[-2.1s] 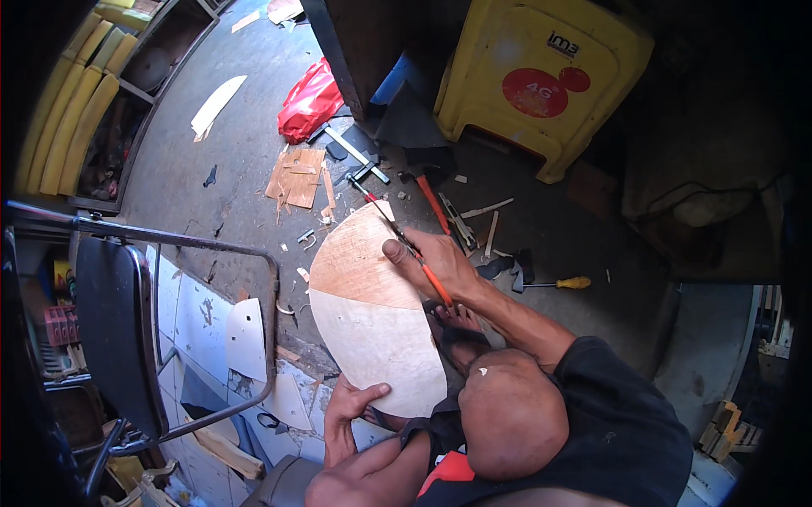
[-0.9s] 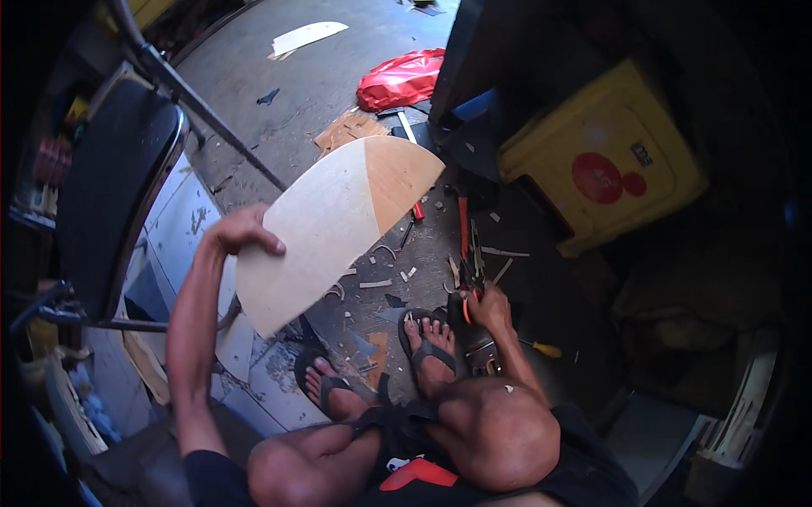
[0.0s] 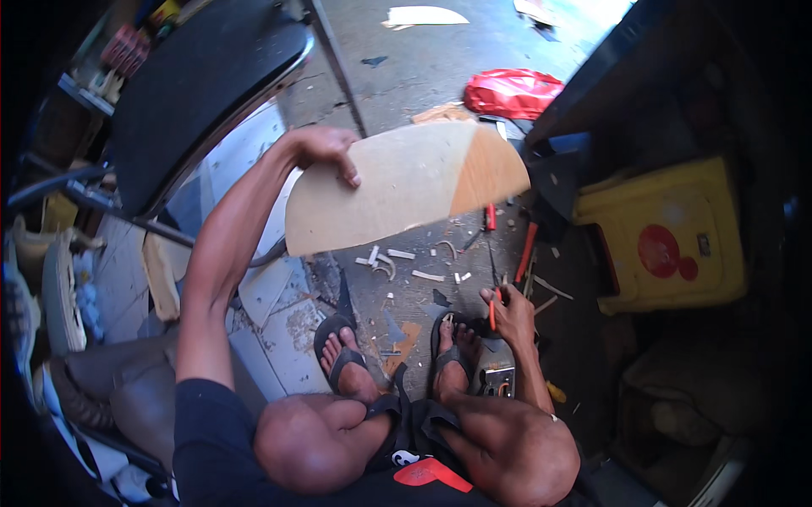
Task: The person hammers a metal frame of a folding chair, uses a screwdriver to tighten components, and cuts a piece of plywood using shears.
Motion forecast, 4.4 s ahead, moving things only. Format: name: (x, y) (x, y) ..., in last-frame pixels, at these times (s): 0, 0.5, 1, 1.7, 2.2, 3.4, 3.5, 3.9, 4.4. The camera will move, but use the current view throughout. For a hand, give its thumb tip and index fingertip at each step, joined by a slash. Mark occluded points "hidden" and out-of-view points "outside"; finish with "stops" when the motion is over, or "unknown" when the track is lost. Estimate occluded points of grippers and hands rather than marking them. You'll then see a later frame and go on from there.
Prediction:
curved plywood piece: (403, 184) (425, 173) (419, 188) (389, 192) (388, 189) (424, 226) (422, 225) (426, 241) (422, 251)
orange-handled shears: (495, 299) (469, 245) (474, 250) (463, 276) (462, 279) (493, 219) (494, 219) (508, 224) (508, 225)
left hand: (352, 184)/(363, 176) (410, 240)/(406, 215) (404, 256)/(399, 222) (382, 240)/(375, 203) (382, 245)/(375, 206) (398, 298)/(402, 263) (398, 299)/(402, 264) (395, 309)/(401, 275) (386, 315)/(393, 280)
right hand: (484, 292)/(499, 293) (455, 244)/(478, 248) (463, 245)/(483, 253) (447, 286)/(466, 284) (447, 290)/(465, 293) (483, 209)/(490, 222) (483, 210)/(490, 221) (500, 210)/(498, 218) (500, 216)/(503, 231)

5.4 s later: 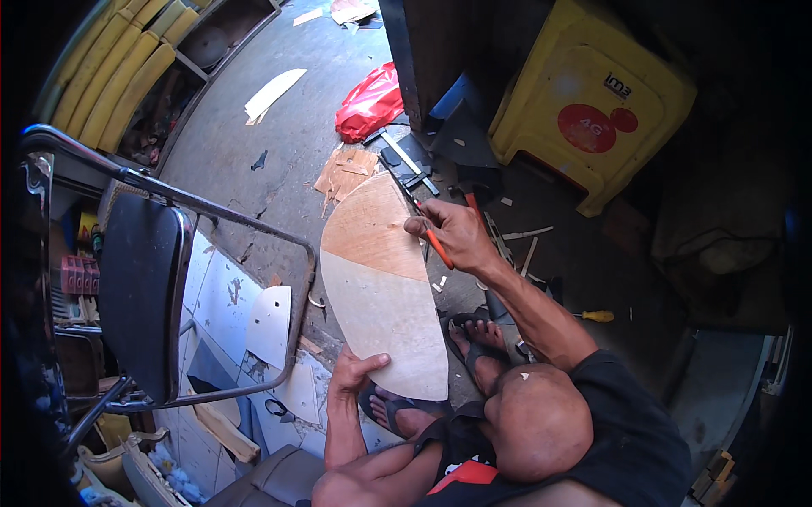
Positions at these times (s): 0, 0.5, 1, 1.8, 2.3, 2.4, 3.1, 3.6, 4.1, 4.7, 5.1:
curved plywood piece: (382, 290) (383, 292) (381, 289) (326, 230) (346, 236) (358, 245) (375, 279) (352, 240) (309, 218) (302, 216) (299, 219)
orange-handled shears: (422, 222) (428, 223) (433, 223) (461, 295) (445, 261) (443, 258) (448, 242) (439, 239) (426, 294) (435, 300) (432, 300)
left hand: (388, 361)/(382, 328) (388, 362)/(383, 330) (379, 353)/(374, 322) (328, 264)/(319, 240) (351, 279)/(348, 252) (346, 276)/(351, 253) (316, 263)/(303, 243) (356, 285)/(342, 259) (323, 267)/(306, 244) (323, 264)/(302, 244) (323, 271)/(301, 250)
right hand: (403, 223)/(427, 229) (408, 224)/(429, 230) (415, 215)/(439, 229) (441, 297)/(463, 301) (421, 252)/(447, 275) (418, 240)/(440, 272) (424, 259)/(421, 256) (414, 240)/(423, 247) (405, 284)/(429, 299) (410, 295)/(439, 303) (408, 299)/(437, 303)

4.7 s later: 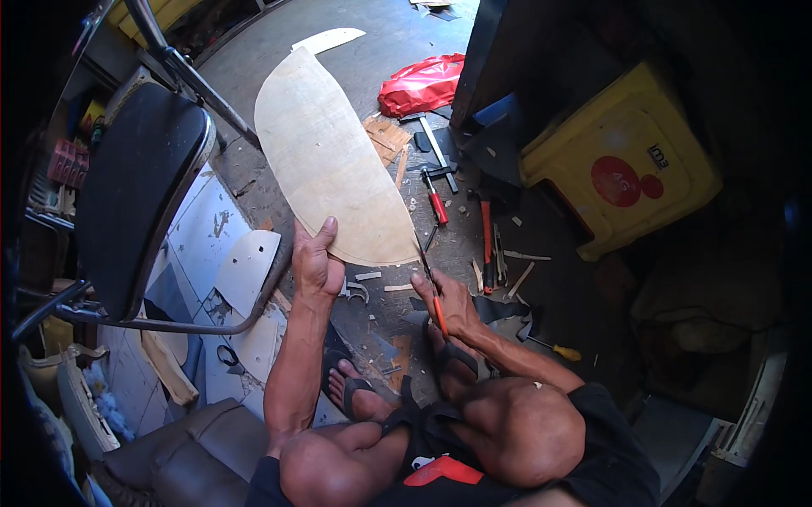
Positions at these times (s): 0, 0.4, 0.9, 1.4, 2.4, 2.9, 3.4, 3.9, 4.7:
curved plywood piece: (330, 165) (326, 166) (329, 176) (328, 180) (325, 182) (323, 184) (332, 187) (358, 219) (372, 248)
orange-handled shears: (431, 289) (429, 288) (431, 291) (428, 292) (425, 290) (424, 288) (426, 285) (494, 287) (499, 300)
left hand: (336, 219)/(318, 193) (333, 226)/(315, 198) (333, 233)/(311, 203) (333, 243)/(304, 208) (339, 260)/(306, 222) (342, 265)/(306, 227) (346, 270)/(319, 232) (337, 274)/(330, 246) (318, 266)/(347, 260)
right hand: (412, 277)/(432, 294) (410, 280)/(432, 293) (410, 278)/(428, 296) (406, 280)/(426, 296) (396, 289)/(424, 291) (400, 284)/(424, 292) (401, 281)/(426, 292) (486, 294)/(502, 285) (474, 300)/(481, 287)

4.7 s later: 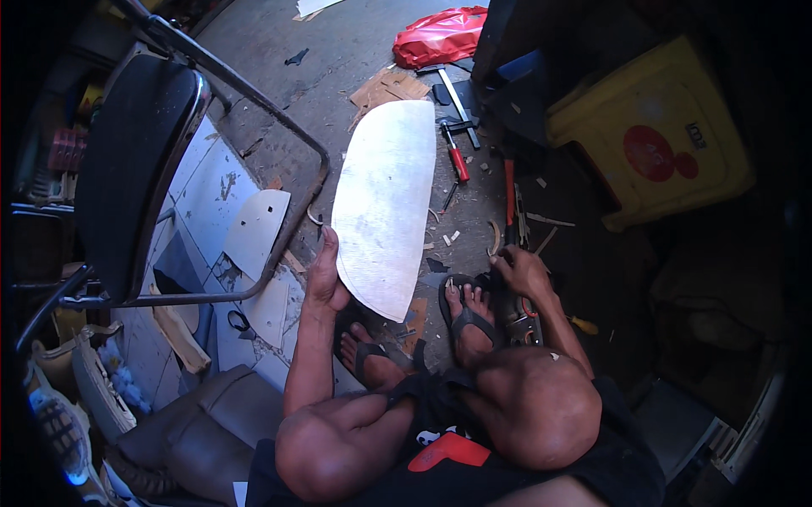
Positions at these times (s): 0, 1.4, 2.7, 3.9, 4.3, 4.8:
curved plywood piece: (384, 207) (373, 285) (403, 268) stops
orange-handled shears: (518, 264) (537, 280) stops
slim metal carving knife: (523, 222) (519, 235) (437, 244) (431, 240) (434, 241) (438, 240)
left hand: (326, 228)/(358, 220) (373, 265)/(365, 241) (418, 244)/(413, 221) (421, 248)/(416, 227) (417, 241)/(414, 221) (420, 245)/(416, 228)
right hand: (492, 263)/(500, 250) (496, 271)/(498, 267) (438, 246)/(449, 246) stops

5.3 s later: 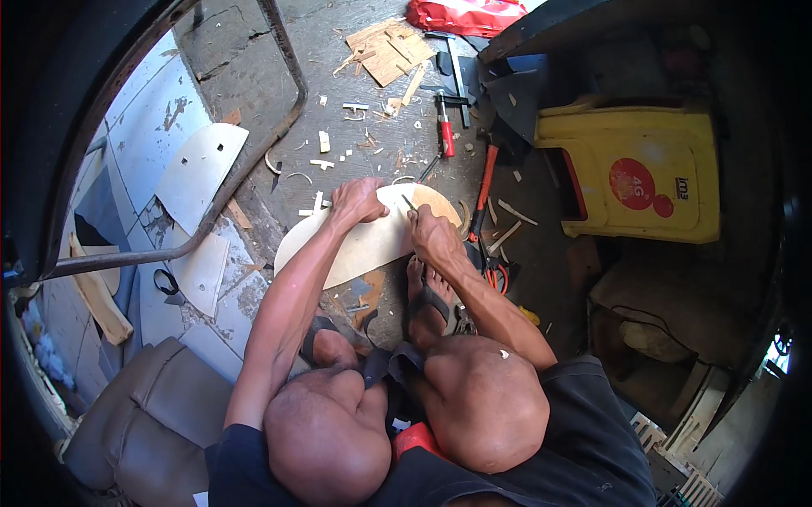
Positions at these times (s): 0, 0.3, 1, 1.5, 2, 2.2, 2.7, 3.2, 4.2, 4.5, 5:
right hand: (412, 217)/(424, 223) (410, 222)/(421, 227) (411, 226)/(423, 230) (412, 229)/(420, 228) (406, 230)/(412, 228) (408, 225)/(416, 231) (406, 226)/(413, 224) (407, 225)/(406, 220) (406, 223)/(417, 223) (412, 231)/(414, 227) (416, 237)/(420, 232)

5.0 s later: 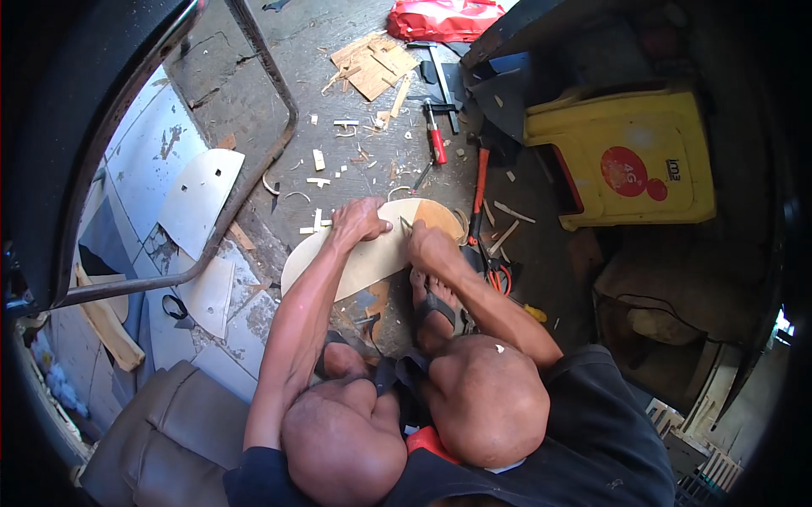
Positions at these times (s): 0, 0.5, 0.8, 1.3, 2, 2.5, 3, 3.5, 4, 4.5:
right hand: (419, 246)/(422, 241) (418, 240)/(421, 237) (411, 217)/(414, 216) (417, 229)/(418, 229) (403, 237)/(413, 239) (401, 237)/(411, 239) (405, 248)/(410, 241) (403, 240)/(407, 242) (405, 237)/(407, 242) (406, 236)/(417, 242)

